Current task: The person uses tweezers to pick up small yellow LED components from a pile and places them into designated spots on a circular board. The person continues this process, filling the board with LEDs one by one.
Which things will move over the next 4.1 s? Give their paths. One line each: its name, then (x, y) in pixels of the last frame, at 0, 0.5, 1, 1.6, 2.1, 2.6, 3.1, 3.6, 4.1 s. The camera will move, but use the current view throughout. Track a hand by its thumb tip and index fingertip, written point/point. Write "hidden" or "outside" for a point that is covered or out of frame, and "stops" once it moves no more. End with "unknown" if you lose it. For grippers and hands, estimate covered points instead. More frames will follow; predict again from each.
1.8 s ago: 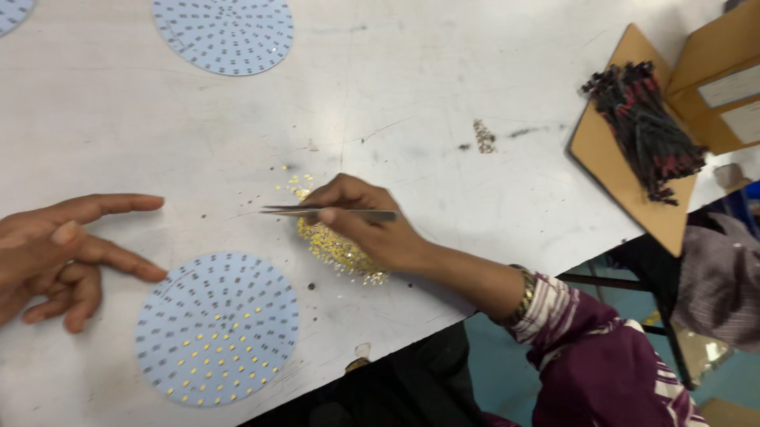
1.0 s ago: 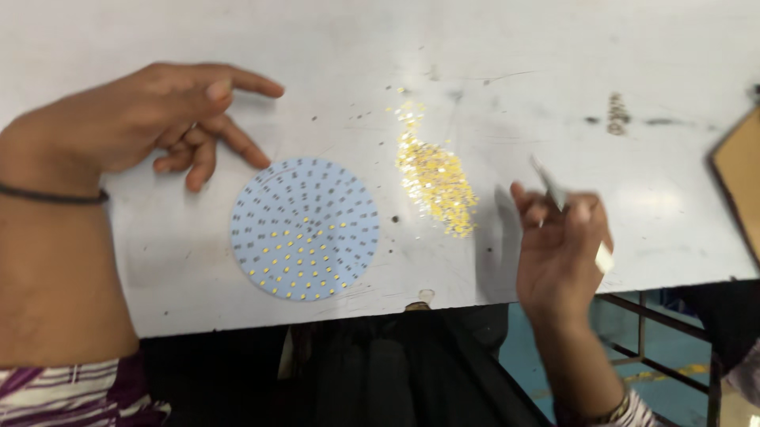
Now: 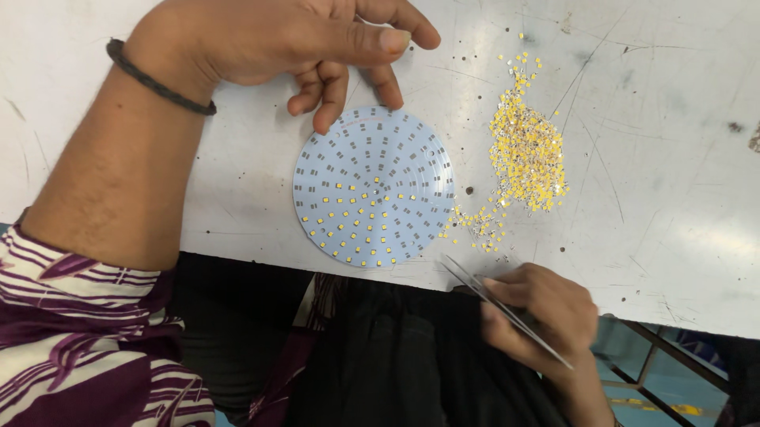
metal tweezers: (508, 312) (518, 298) (515, 312) (457, 321) (504, 294) (512, 292) (506, 296) (456, 310) (500, 299)
left hand: (400, 50)/(423, 38) (389, 49)/(415, 35) (393, 43)/(419, 32) (392, 52)/(407, 27) (384, 45)/(406, 29) (382, 48)/(399, 35) (389, 46)/(409, 34) (388, 52)/(409, 30) (391, 52)/(414, 28)
right hand: (487, 296)/(502, 290) (497, 277)/(511, 272) (487, 290)/(504, 283) (439, 301)/(460, 303) (486, 277)/(506, 276) (489, 271)/(507, 272) (487, 275)/(506, 276) (438, 290)/(457, 296) (483, 278)/(501, 278)

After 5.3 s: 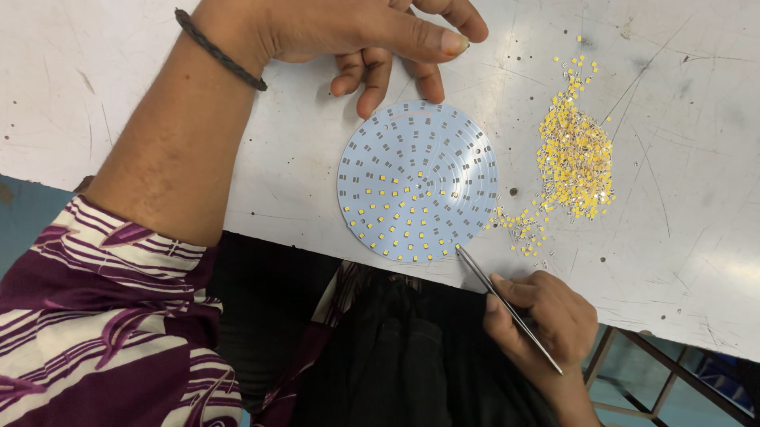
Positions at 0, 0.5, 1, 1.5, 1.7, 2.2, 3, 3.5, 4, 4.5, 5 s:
metal tweezers: (509, 310) (539, 294) (536, 288) (539, 289) (538, 293) (501, 302) (535, 282) (539, 288) (480, 276) (491, 265) (561, 283)
right hand: (489, 288)/(506, 289) (520, 275)/(536, 271) (519, 270)/(538, 267) (523, 269)/(541, 267) (519, 272)/(533, 269) (484, 281)/(502, 282) (517, 263)/(533, 256) (523, 271)/(535, 265) (460, 262)/(474, 250) (473, 259)/(487, 245) (540, 260)/(555, 258)

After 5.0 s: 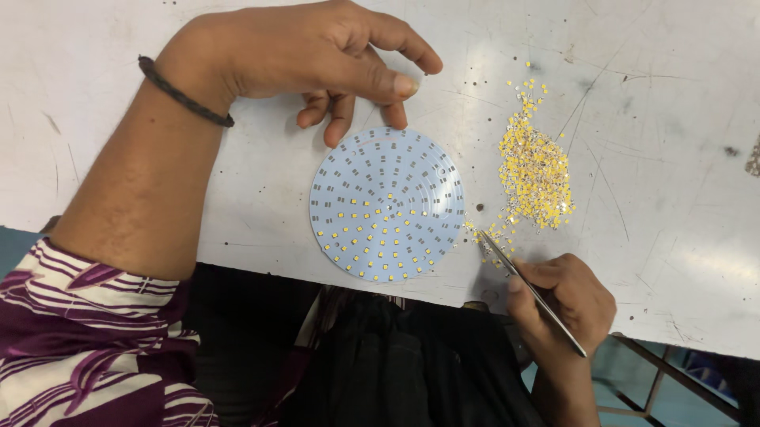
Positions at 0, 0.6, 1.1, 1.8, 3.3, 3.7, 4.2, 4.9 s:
metal tweezers: (532, 293) (524, 289) (427, 261) (539, 298) (458, 311) (451, 312) (539, 298) (531, 293)
left hand: (406, 94)/(426, 67) (399, 99)/(423, 67) (395, 105)/(421, 71) (394, 110)/(420, 79) (401, 116)/(419, 82) (400, 115)/(415, 75) (398, 113)/(428, 77) (398, 111)/(423, 77)
right hand: (511, 272)/(525, 268) (506, 271)/(518, 265) (406, 244)/(417, 238) (517, 267)/(533, 266) (436, 290)/(452, 286) (431, 290)/(449, 292) (524, 276)/(535, 275) (512, 273)/(530, 270)

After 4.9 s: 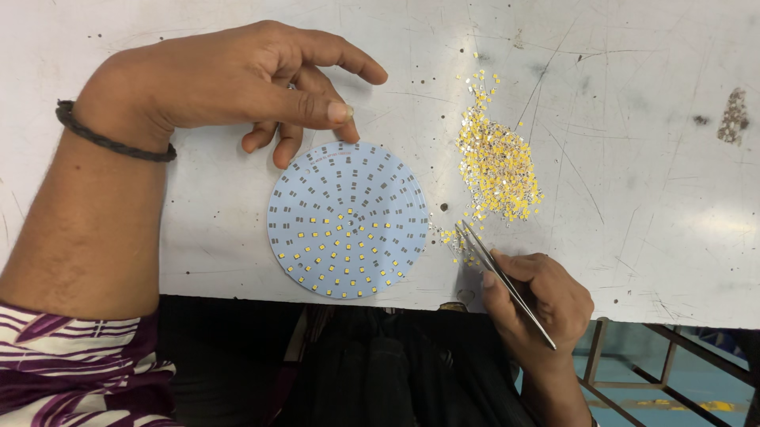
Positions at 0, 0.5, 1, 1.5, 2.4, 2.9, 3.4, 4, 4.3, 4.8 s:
metal tweezers: (507, 285) (434, 335) (417, 332) (499, 292) (449, 308) (490, 310) (491, 290) (495, 287) (496, 291) (470, 317)
right hand: (487, 266)/(504, 262) (411, 317)/(429, 315) (399, 313)/(416, 313) (479, 274)/(492, 270) (428, 293)/(441, 288) (458, 290)/(471, 279) (469, 272)/(485, 267) (475, 269)/(491, 265) (473, 274)/(486, 269) (447, 302)/(460, 295)

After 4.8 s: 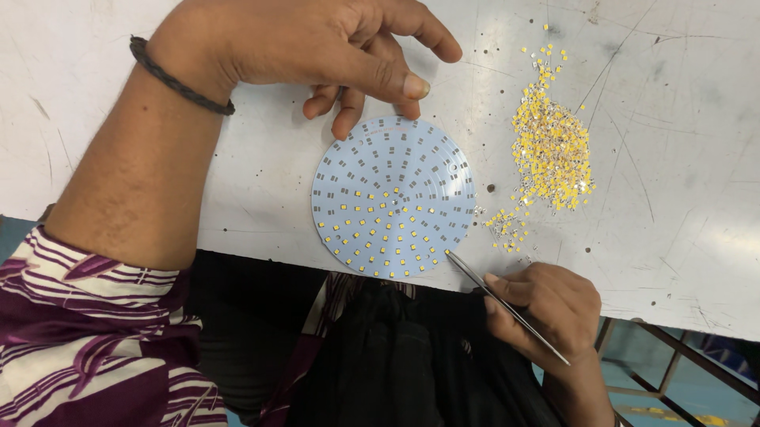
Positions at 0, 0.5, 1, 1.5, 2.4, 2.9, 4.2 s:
metal tweezers: (508, 308) (539, 295) (537, 300) (534, 289) (527, 287) (553, 293) (504, 311)
left hand: (413, 94)/(440, 49) (408, 88)/(442, 48) (408, 93)/(439, 48) (404, 96)/(435, 52) (409, 96)/(441, 49) (410, 93)/(437, 49) (418, 118)/(451, 73)
right hand: (484, 290)/(500, 285) (517, 275)/(535, 272) (510, 282)/(529, 274) (510, 275)/(529, 270) (506, 284)/(522, 272) (527, 280)/(547, 274) (479, 298)/(497, 292)

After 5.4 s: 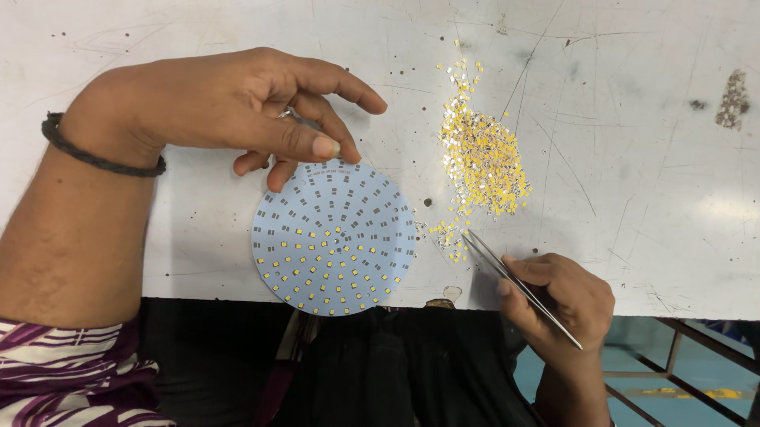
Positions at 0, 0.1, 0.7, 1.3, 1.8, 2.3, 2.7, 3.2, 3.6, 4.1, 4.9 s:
metal tweezers: (524, 289) (524, 289) (524, 289) (539, 300) (521, 299) (442, 321) (512, 320) (516, 316) (510, 317) (514, 317) (439, 322)
left hand: (330, 155)/(374, 108) (331, 153)/(375, 107) (329, 154)/(373, 108) (330, 155)/(374, 108) (330, 155)/(374, 108) (336, 152)/(370, 102) (333, 151)/(376, 103) (333, 151)/(378, 107) (333, 153)/(377, 109) (333, 153)/(373, 107) (349, 175)/(384, 120)
right hand: (501, 272)/(521, 270) (500, 273)/(520, 271) (500, 273)/(519, 266) (515, 274)/(529, 273) (494, 277)/(512, 276) (423, 303)/(436, 300) (485, 298)/(500, 292) (496, 297)/(513, 295) (488, 301)/(506, 297) (493, 299)/(511, 297) (419, 307)/(434, 302)

